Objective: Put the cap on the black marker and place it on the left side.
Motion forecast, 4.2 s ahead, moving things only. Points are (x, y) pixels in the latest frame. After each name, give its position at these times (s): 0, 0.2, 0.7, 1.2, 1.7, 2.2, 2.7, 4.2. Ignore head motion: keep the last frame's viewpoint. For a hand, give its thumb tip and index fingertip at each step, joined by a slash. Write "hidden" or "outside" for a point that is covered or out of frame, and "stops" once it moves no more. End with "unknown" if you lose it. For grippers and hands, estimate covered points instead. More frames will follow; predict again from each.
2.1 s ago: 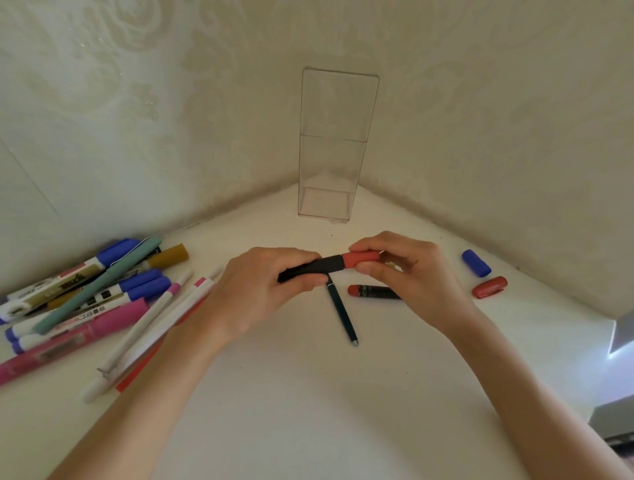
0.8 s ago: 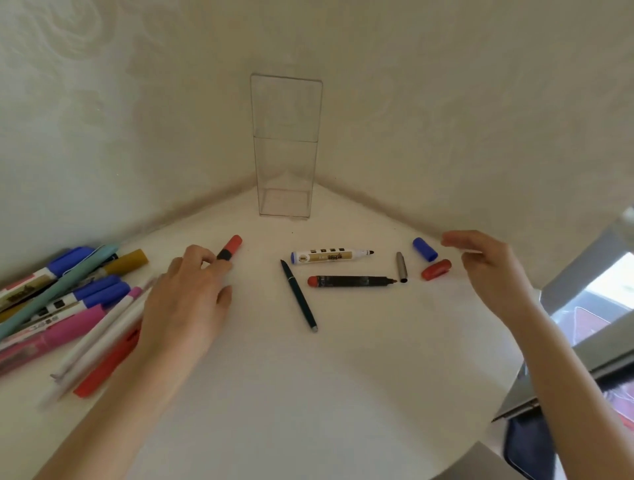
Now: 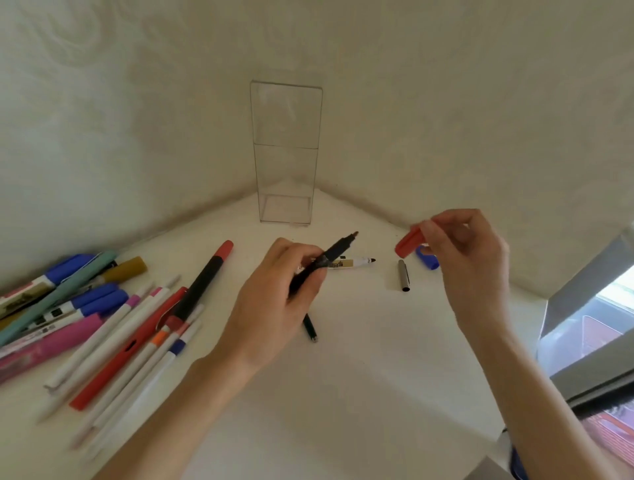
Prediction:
short black marker with red end: (319, 263) (289, 277) (291, 283) (277, 280) (221, 266) (235, 293) (229, 298) (229, 298)
red marker cap: (411, 240) (352, 233) (328, 249) (301, 251) (230, 237) (244, 271) (247, 265) (247, 265)
dark green pen: (308, 325) (308, 325) (308, 325) (308, 325) (308, 325) (308, 325) (294, 284) (275, 281)
silver pen cap: (403, 275) (403, 275) (403, 275) (403, 275) (403, 275) (403, 275) (400, 267) (309, 244)
left hand: (328, 270)/(331, 255) (295, 287)/(299, 271) (299, 293)/(300, 276) (296, 283)/(295, 279) (228, 271)/(226, 241) (254, 317)/(247, 307) (297, 279)/(283, 293) (288, 282)/(283, 281)
right hand: (425, 224)/(428, 225) (369, 220)/(362, 224) (350, 231)/(345, 234) (318, 250)/(319, 235) (375, 238)/(366, 220) (425, 249)/(419, 248) (406, 263)/(407, 265) (317, 239)/(318, 228)

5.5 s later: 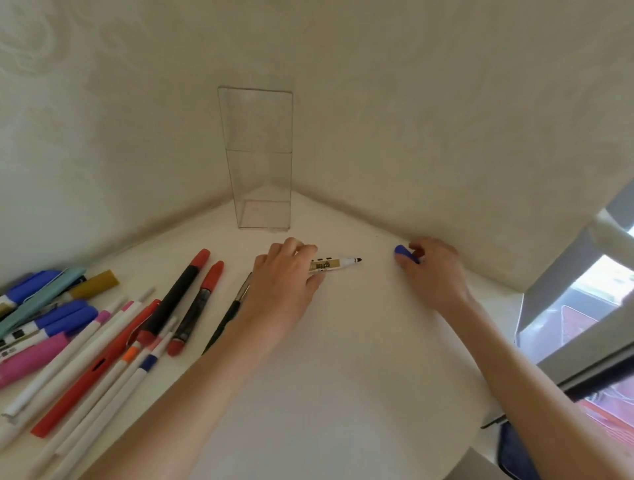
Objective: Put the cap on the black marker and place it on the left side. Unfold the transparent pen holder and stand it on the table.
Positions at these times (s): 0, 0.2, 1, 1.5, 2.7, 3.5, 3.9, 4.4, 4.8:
white and blue whiteboard marker: (322, 264) (323, 265) (284, 273) (284, 272) (245, 335) stops
blue marker cap: (406, 254) (405, 252) (328, 232) (332, 229) (236, 280) stops
transparent pen holder with hinged lid: (260, 156) (260, 156) (260, 156) (260, 156) (260, 156) (268, 180) (265, 145) (268, 158) (266, 173)
left hand: (322, 263)/(316, 242) (320, 257)/(317, 250) (287, 280)/(290, 268) (285, 281)/(289, 268) (240, 250)/(225, 217) (241, 192)/(225, 137) (232, 110)/(219, 31) (236, 104)/(240, 73) (206, 143)/(215, 104)
right hand: (401, 253)/(408, 248) (405, 251)/(403, 247) (339, 232)/(336, 220) (341, 232)/(344, 216) (266, 270)/(280, 254) (294, 189)/(311, 146) (298, 65)/(307, 33) (312, 45)/(308, 35) (321, 93)/(324, 77)

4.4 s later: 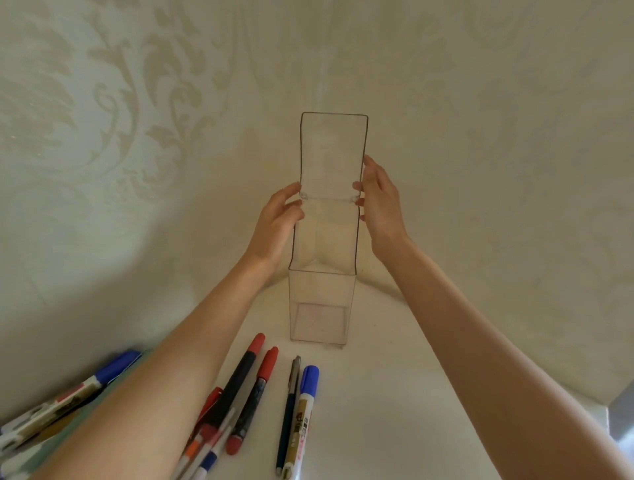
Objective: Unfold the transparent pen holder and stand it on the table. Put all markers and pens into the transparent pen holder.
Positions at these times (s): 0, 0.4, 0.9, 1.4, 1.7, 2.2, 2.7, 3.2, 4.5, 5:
long black marker with red ends: (234, 384) (234, 384) (234, 384) (247, 351) (213, 235) (307, 231) (317, 299) (301, 296) stops
short black marker with red end: (252, 401) (252, 401) (252, 401) (243, 385) (230, 266) (302, 248) (306, 269) (296, 305) stops
red marker cap: (267, 362) (267, 362) (267, 362) (262, 340) (210, 214) (294, 221) (310, 251) (296, 283) stops
dark green pen: (288, 414) (288, 414) (288, 414) (288, 414) (288, 414) (288, 414) (288, 414) (288, 414) (288, 404) (311, 379)
silver pen cap: (294, 374) (294, 374) (294, 374) (294, 374) (294, 374) (294, 374) (294, 374) (294, 374) (277, 378) (300, 349)
white and blue whiteboard marker: (299, 431) (299, 431) (298, 433) (330, 401) (359, 249) (345, 271) (335, 310) (320, 307) stops
blue marker cap: (310, 380) (310, 380) (300, 399) (329, 358) (399, 210) (349, 233) (335, 283) (308, 275) stops
transparent pen holder with hinged lid: (325, 252) (323, 271) stops
red fountain pen: (206, 411) (206, 411) (206, 411) (206, 411) (206, 411) (206, 411) (206, 411) (206, 411) (230, 392) (237, 347)
thin white pen with purple band: hidden hidden hidden hidden hidden hidden hidden hidden (210, 391) (214, 355)
left hand: (303, 211)/(306, 185) (278, 247)/(287, 214) (268, 350)/(235, 343) (271, 349)/(254, 356) (230, 213)/(233, 206) (315, 219)/(311, 222) (334, 260)/(319, 270) (272, 294)/(271, 282) (241, 380)/(220, 375) (239, 340)/(222, 343)
right hand: (368, 165)/(363, 154) (378, 205)/(378, 189) (287, 383)/(313, 372) (325, 355)/(331, 326) (382, 215)/(403, 188) (340, 243)/(348, 213) (341, 258)/(333, 261) (338, 298)/(326, 291) (283, 391)/(287, 376) (300, 359)/(301, 347)

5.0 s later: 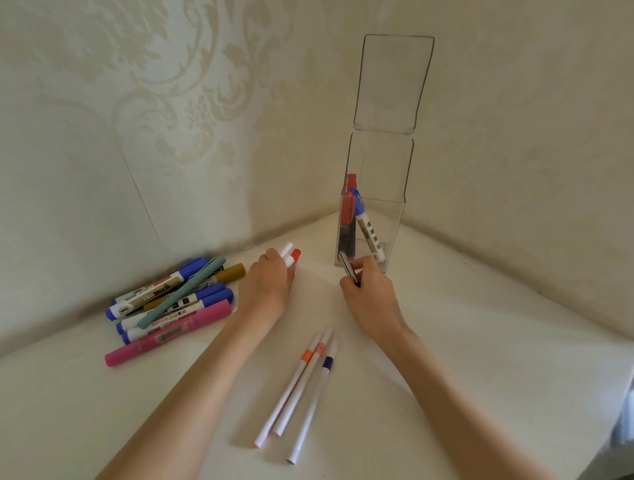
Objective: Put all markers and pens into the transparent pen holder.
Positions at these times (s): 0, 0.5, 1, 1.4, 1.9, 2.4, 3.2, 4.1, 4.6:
dark green pen: (360, 286) (377, 269) (392, 156) (356, 225) hidden hidden hidden (359, 240) (359, 240)
silver pen cap: (348, 267) (371, 230) (409, 126) hidden hidden hidden hidden hidden hidden
red fountain pen: (291, 261) (296, 234) (324, 202) (323, 210) (409, 133) (367, 227) stops
thick white pen: (282, 267) (283, 248) (320, 231) (316, 234) (337, 185) (365, 166) (390, 220) stops
thin white pen with purple band: (277, 259) (280, 235) (303, 208) (304, 217) (317, 155) (346, 136) (355, 184) hidden hidden
pair of white pens with orange and coral bands: (294, 387) (294, 387) (294, 387) (294, 387) (294, 387) (294, 387) (294, 387) (294, 391) (326, 279)
thin white pen with navy band: (313, 400) (313, 400) (313, 400) (313, 400) (313, 400) (313, 400) (313, 400) (327, 406) (376, 291)
left hand: (293, 257)/(277, 260) (304, 214)/(298, 219) (318, 180)/(323, 178) (319, 186)/(323, 186) (324, 128)/(340, 128) (349, 105)/(362, 97) (360, 158)/(353, 119) (341, 359)/(304, 350) (350, 252)/(344, 268)
right hand: (347, 276)/(347, 266) (371, 241)/(361, 244) (403, 145)/(428, 96) (362, 184)/(359, 194) (431, 93)/(430, 88) (391, 165)/(380, 170) (392, 178)/(393, 145) (326, 351)/(370, 362) (365, 251)/(372, 266)

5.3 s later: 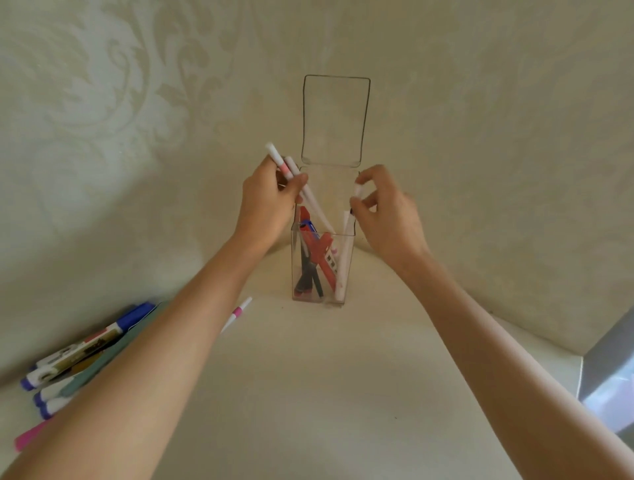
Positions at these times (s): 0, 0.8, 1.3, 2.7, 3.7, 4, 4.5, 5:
thin white pen with pink band: (228, 323) (228, 323) (216, 335) (323, 290) hidden hidden hidden hidden
thin white pen with navy band: (349, 228) (341, 263) stops
teal pen: (111, 354) (118, 345) (122, 340) (263, 287) (279, 212) (302, 199) (317, 202) (327, 259)
pink highlighter: (35, 434) (56, 423) (66, 417) (266, 301) (296, 214) (323, 196) (345, 222) (336, 254)
left hand: (302, 170)/(293, 169) (305, 209)/(296, 193) (157, 371)/(137, 319) (274, 294)/(260, 283) (288, 180)/(296, 188) (313, 173)/(323, 174) (323, 179)/(305, 140) (307, 217)/(308, 208)
right hand: (359, 192)/(357, 180) (361, 201)/(351, 186) (234, 302)/(256, 302) (324, 282)/(321, 283) (337, 186)/(340, 174) (329, 159)/(327, 150) (341, 187)/(343, 186) (340, 210)/(336, 212)

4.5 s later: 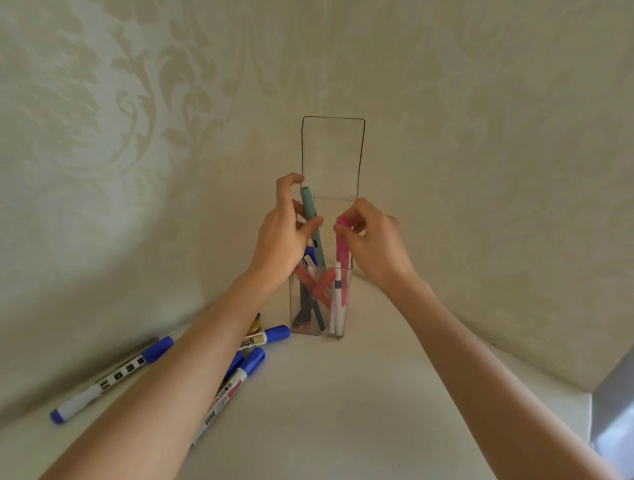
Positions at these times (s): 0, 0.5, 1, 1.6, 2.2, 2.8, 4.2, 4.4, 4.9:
teal pen: (315, 238) (325, 293) (325, 293) (325, 293) (325, 293) (325, 293) hidden hidden hidden
pink highlighter: (343, 259) (332, 293) stops
white and blue whiteboard marker: (227, 394) (227, 394) (222, 394) (293, 389) (343, 213) (312, 298) stops
white and blue whiteboard marker: (248, 341) (248, 341) (232, 350) (243, 338) (256, 237) (292, 239) (330, 267) (326, 285) (322, 284)
white and blue whiteboard marker: (218, 386) (218, 386) (219, 385) (220, 383) (259, 319) (274, 317) (306, 251) (297, 229) (292, 230)
gold paint marker: (252, 328) (252, 328) (252, 328) (262, 294) (273, 258) (296, 261) (290, 213) (272, 191) (281, 184)
dark blue fountain pen: (245, 323) (245, 323) (245, 323) (216, 345) hidden hidden (219, 342) stops
left hand: (321, 215)/(303, 178) (305, 251)/(307, 241) (239, 360)/(233, 343) (245, 361)/(233, 353) (279, 270)/(277, 270) (303, 277)/(307, 273) (311, 216)/(300, 219) (298, 190)/(286, 198) (297, 180)/(285, 183)
right hand: (339, 222)/(341, 221) (338, 245)/(334, 246) (242, 352)/(268, 359) (271, 358)/(289, 350) (351, 198)/(369, 168) (314, 204)/(317, 193) (335, 236)/(333, 231) (333, 247)/(330, 260) (306, 252)/(302, 248)

